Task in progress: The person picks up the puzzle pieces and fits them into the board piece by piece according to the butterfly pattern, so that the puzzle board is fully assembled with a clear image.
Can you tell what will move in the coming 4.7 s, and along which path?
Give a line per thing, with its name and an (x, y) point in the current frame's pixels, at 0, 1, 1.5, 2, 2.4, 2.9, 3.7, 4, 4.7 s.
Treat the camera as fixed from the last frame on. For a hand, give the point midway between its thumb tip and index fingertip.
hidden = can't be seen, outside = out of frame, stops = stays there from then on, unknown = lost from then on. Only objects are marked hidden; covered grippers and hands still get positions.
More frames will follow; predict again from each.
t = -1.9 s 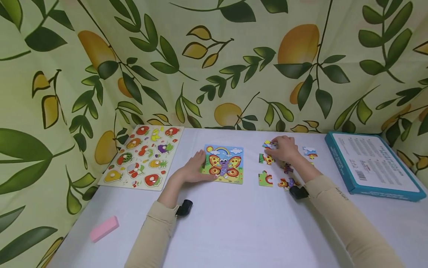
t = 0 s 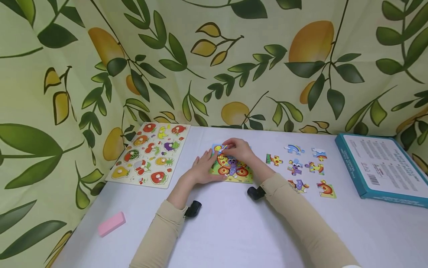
rainbow puzzle piece: (293, 150) (293, 150) (293, 150) (293, 150) (293, 150) (293, 149) (293, 147) (282, 146) (233, 153)
right hand: (225, 148) (225, 151) (225, 151) (225, 151) (226, 153) (269, 140) (298, 148) (289, 141) (243, 147)

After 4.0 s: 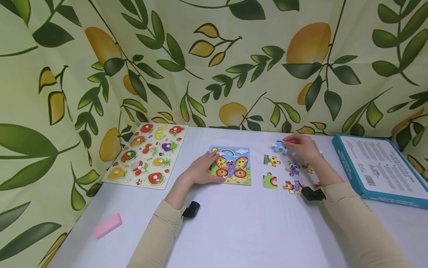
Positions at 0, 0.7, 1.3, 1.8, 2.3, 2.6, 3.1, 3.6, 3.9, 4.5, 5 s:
rainbow puzzle piece: (280, 147) (231, 154) (227, 154) (227, 153) (227, 153) (228, 152) stops
cloud corner puzzle piece: (317, 155) (317, 155) (317, 155) (317, 155) (317, 155) (317, 155) (317, 155) (317, 155) (317, 155) (316, 152) (310, 150)
right hand: (287, 142) (241, 148) (233, 148) (232, 148) (233, 149) (236, 150) (236, 154) (251, 146) (283, 142) (320, 152) (314, 146)

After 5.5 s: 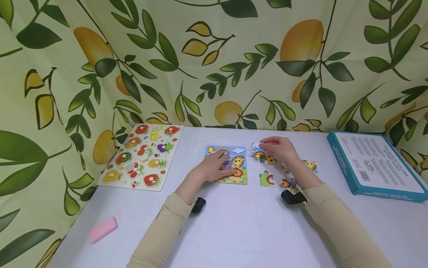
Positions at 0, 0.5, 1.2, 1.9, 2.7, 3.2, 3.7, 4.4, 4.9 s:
cloud corner puzzle piece: (257, 150) (238, 151) stops
green-edged yellow wing puzzle piece: (268, 159) hidden hidden hidden hidden hidden (268, 158) (255, 155) (216, 161)
right hand: (264, 143) (245, 147) (243, 149) (242, 150) (242, 154) (249, 151) (273, 160) (263, 153) (226, 158)

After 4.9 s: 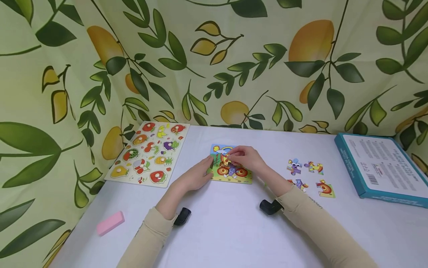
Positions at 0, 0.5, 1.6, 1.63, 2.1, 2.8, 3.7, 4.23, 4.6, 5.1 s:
purple butterfly face puzzle piece: (295, 166) (295, 166) (295, 166) (295, 166) (295, 166) (293, 165) (277, 158) (234, 161) (231, 162) (230, 162)
left hand: (215, 165) (217, 167) (218, 168) (218, 168) (220, 168) (222, 169) stops
right hand: (231, 157) (225, 158) (223, 162) (223, 162) (224, 161) (288, 160) (284, 154) (244, 156) (236, 158) (236, 158)

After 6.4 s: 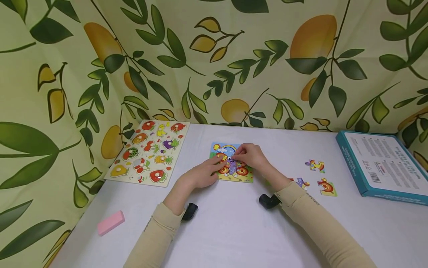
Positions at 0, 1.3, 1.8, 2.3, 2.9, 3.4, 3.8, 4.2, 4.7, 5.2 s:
yellow wing puzzle piece with purple tab: (316, 165) (316, 165) (307, 162) (300, 159) (243, 159) stops
right hand: (237, 157) (247, 150) unknown

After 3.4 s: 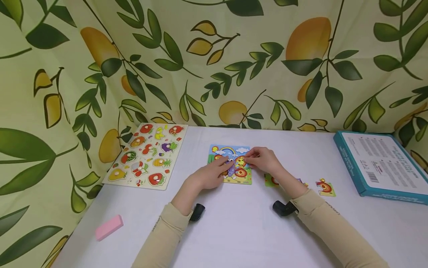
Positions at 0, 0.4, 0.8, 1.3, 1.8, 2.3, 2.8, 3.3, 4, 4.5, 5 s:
green corner puzzle piece with red wing: (271, 181) (271, 181) (271, 181) (271, 181) (271, 181) (271, 179) (261, 175) (225, 172) (217, 172) stops
left hand: (232, 169) (231, 169) (232, 169) (235, 172) (235, 173) (232, 170) (214, 180) stops
right hand: (248, 160) (248, 160) (248, 161) (247, 163) (257, 166) (277, 182) (266, 174) (232, 169) (221, 169) stops

